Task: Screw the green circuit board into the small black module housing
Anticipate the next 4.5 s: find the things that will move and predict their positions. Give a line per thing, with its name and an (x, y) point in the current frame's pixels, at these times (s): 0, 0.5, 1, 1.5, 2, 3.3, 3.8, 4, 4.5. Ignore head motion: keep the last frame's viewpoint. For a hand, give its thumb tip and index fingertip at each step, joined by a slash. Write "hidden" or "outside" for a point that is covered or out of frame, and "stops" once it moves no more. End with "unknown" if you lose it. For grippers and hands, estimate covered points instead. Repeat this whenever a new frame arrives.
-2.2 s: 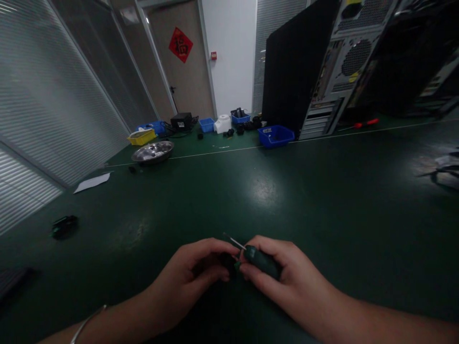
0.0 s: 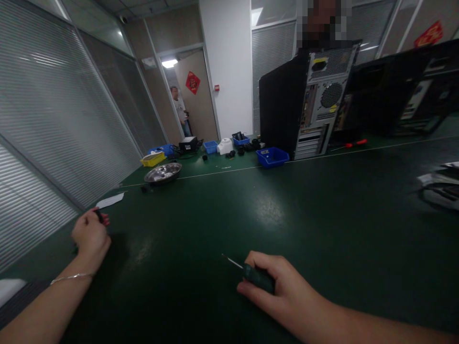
green-handled screwdriver: (255, 276) (254, 272) (246, 266) (245, 269) stops
small black module housing: (99, 216) (211, 251) (214, 256) (208, 255) (207, 253) (209, 259) (208, 257) (210, 258) (205, 248)
left hand: (101, 212)/(105, 211) (207, 240)/(220, 237) (212, 257)/(222, 241) (214, 258)/(222, 251) (214, 258)/(221, 251) (214, 262)/(221, 257) (214, 258)/(220, 254) (213, 260)/(219, 256) (210, 253)/(212, 239)
right hand: (238, 291)/(249, 294) (237, 284)/(246, 288) (237, 270)/(225, 255) (237, 276)/(224, 259) (238, 277)/(226, 261) (239, 279)/(225, 264) (239, 279)/(224, 263) (238, 280)/(222, 264) (237, 274)/(224, 261)

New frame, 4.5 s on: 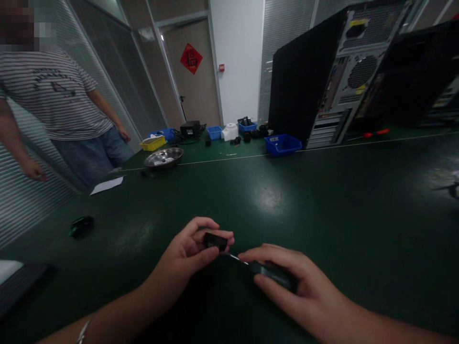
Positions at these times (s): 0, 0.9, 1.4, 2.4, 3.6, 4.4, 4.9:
green-handled screwdriver: (265, 272) (266, 267) (265, 274) (265, 271) (267, 262) (266, 296) (263, 328)
small black module housing: (215, 242) (225, 246) (229, 255) (228, 254) (229, 280) (223, 241) (228, 248)
small green circuit board: (219, 250) (223, 247) (225, 257) hidden hidden (233, 303) (239, 312)
left hand: (221, 248)/(222, 232) (220, 248)/(232, 238) (224, 250)/(237, 249) (226, 251)/(234, 246) (234, 284)/(256, 274) (224, 241)/(226, 236) (227, 248)/(236, 235)
right hand: (255, 274)/(238, 258) (255, 268)/(240, 253) (256, 279)/(238, 260) (256, 277)/(238, 261) (257, 263)/(243, 251) (265, 308)/(247, 304) (271, 330)/(238, 323)

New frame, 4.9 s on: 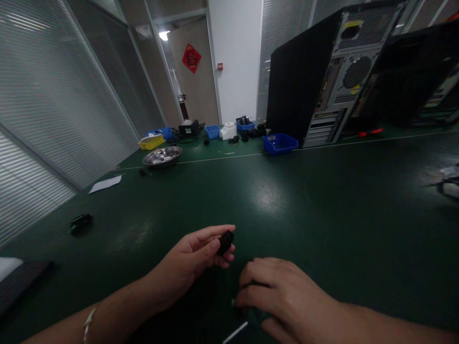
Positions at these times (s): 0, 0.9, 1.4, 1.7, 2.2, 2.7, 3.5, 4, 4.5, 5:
green-handled screwdriver: (257, 316) (269, 254) (277, 246) (282, 249) (275, 304) (262, 328) (272, 333) (269, 298) (268, 303) (261, 296)
small black module housing: (225, 243) (222, 242) (226, 251) (232, 257) (234, 255) (236, 267) (238, 273) (238, 273) (239, 276) (241, 280)
small green circuit board: (235, 302) (250, 269) (251, 256) (250, 251) (243, 267) (242, 269) (241, 274) (243, 277) (244, 283) hidden
left hand: (224, 242)/(233, 231) (224, 245)/(235, 240) (231, 260)/(235, 250) (231, 262)/(235, 248) (240, 275)/(241, 254) (243, 282)/(237, 259) (246, 292)/(242, 267) (244, 291)/(242, 264) (245, 293)/(245, 267) (240, 278)/(250, 257)
right hand: (265, 317)/(234, 312) (251, 261)/(247, 262) (253, 250)/(251, 250) (258, 252)/(256, 254) (268, 285)/(247, 287) (267, 308)/(243, 301) (271, 304)/(242, 309) (263, 297)/(235, 271) (262, 305)/(235, 277) (263, 299)/(230, 266)

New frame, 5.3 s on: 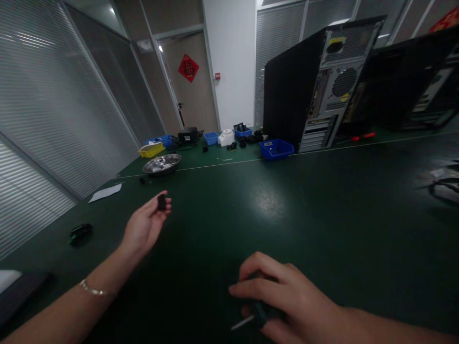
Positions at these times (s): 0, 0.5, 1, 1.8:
green-handled screwdriver: (261, 313) (263, 320) (258, 268) (255, 267)
small black module housing: (162, 203) (113, 207) (201, 223) (212, 254)
left hand: (159, 205)/(165, 195) (117, 207)/(114, 203) (199, 219)/(205, 213) (220, 260)/(230, 249)
right hand: (259, 323)/(228, 299) (257, 341)/(235, 314) (252, 285)/(237, 246) (247, 273)/(232, 257)

